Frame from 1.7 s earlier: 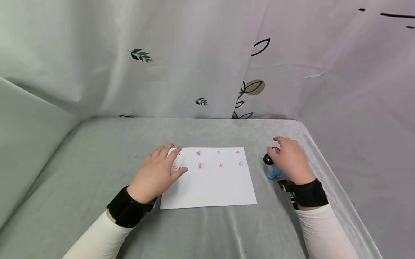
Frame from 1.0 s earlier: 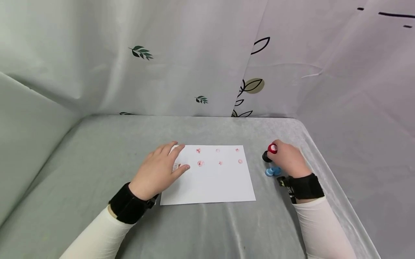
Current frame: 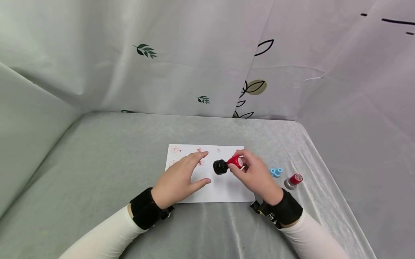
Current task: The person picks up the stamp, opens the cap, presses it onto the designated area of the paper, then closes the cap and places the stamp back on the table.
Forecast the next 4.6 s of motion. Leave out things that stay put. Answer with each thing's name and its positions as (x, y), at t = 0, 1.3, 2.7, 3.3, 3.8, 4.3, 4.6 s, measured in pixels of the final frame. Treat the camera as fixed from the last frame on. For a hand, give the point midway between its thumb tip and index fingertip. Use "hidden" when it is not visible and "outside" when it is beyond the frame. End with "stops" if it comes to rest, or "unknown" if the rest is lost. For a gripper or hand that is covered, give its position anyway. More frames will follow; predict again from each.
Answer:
large red-handled black stamp: (228, 165) (223, 173) (231, 167) (234, 165) stops
round black stamp cap with red ink: hidden (209, 176) (146, 167) (137, 173) stops
left hand: (205, 168) (209, 173) (138, 178) (131, 173) (137, 170) (172, 190) (176, 204)
right hand: (229, 163) (224, 174) (232, 165) (235, 164) stops

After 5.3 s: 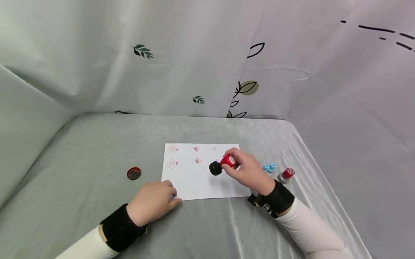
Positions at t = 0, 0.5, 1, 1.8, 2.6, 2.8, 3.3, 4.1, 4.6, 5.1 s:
large red-handled black stamp: (222, 165) (186, 172) (173, 175) (170, 175) (172, 174) (175, 172) (193, 164) (208, 157) (211, 156) (212, 156)
left hand: (171, 206) (169, 210) (169, 211) (168, 215) (169, 214) (170, 212) (169, 210) (169, 207) (140, 180) (127, 180)
right hand: (220, 165) (182, 171) (168, 175) (167, 176) (168, 173) (170, 171) (191, 162) (209, 155) (211, 154) (213, 153)

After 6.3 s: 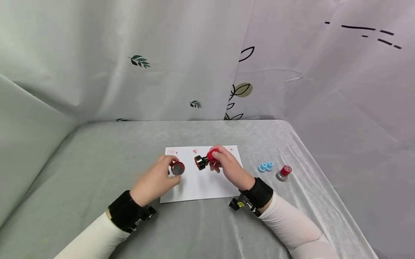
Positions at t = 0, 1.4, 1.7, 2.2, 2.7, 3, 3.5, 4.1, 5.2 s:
large red-handled black stamp: (207, 159) (197, 168) (198, 168) (197, 169) (197, 168) (198, 169) (193, 169) (153, 164) (131, 166)
round black stamp cap with red ink: (178, 168) (188, 174) (188, 174) (188, 175) (188, 172) (189, 176) (187, 177) (147, 174) (132, 173)
left hand: (174, 172) (187, 178) (187, 177) (187, 179) (189, 174) (190, 175) (187, 175) (146, 172) (126, 174)
right hand: (207, 156) (198, 166) (198, 166) (197, 168) (197, 167) (196, 169) (196, 164) (200, 161) (197, 166)

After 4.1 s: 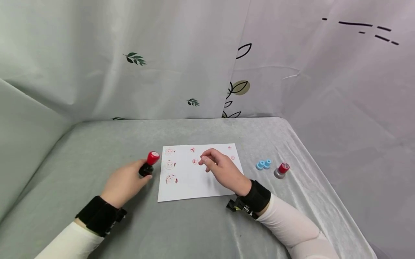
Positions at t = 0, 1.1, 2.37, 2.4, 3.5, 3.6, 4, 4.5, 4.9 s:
large red-handled black stamp: (150, 163) (128, 165) stops
round black stamp cap with red ink: (145, 173) (129, 173) hidden hidden (130, 172) stops
small light blue stamp: (260, 165) (260, 165) (260, 165) (260, 165) (260, 165) (260, 165) (260, 164) (259, 164) (237, 158)
left hand: (143, 172) (123, 174) (144, 168) (149, 169) (181, 181) (182, 181) (182, 182) (181, 181) (181, 175)
right hand: (198, 160) (195, 165) (201, 157) (201, 157) (208, 163) (215, 165) (248, 164) (259, 165) (237, 162)

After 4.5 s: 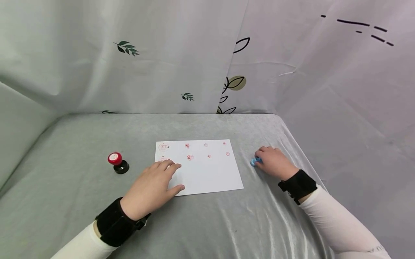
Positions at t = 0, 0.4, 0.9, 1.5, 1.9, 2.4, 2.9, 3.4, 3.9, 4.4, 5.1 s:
small light blue stamp: (255, 161) (234, 156) (196, 165) (190, 172) (191, 170) (199, 161) (200, 162) (200, 163) (197, 165) (199, 161) (201, 157)
small light blue stamp cap: hidden hidden hidden (185, 174) (183, 174) (180, 171) (149, 178) (132, 181) (129, 182) stops
left hand: (176, 179) (176, 173) (179, 171) (183, 178) (181, 178) (174, 180) (141, 184) (123, 187) (126, 186) (131, 183) (189, 190)
right hand: (254, 162) (233, 159) (197, 168) (190, 175) (190, 174) (197, 164) (198, 164) (197, 167) (196, 168) (194, 163) (197, 160)

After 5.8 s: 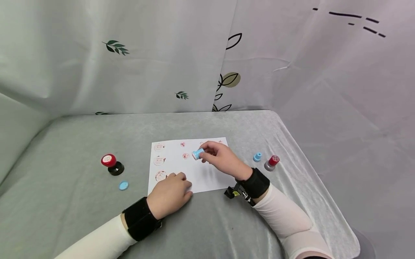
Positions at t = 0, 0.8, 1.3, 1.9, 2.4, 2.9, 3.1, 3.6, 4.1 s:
small light blue stamp: (198, 154) (190, 168) (187, 171) (185, 171) (188, 169) (190, 160) (192, 158) stops
left hand: (184, 195) (184, 195) (183, 199) (183, 199) (183, 199) (184, 198) (184, 198) (178, 194) (126, 190)
right hand: (196, 155) (188, 170) (186, 174) (185, 173) (187, 173) (189, 163) (190, 161) stops

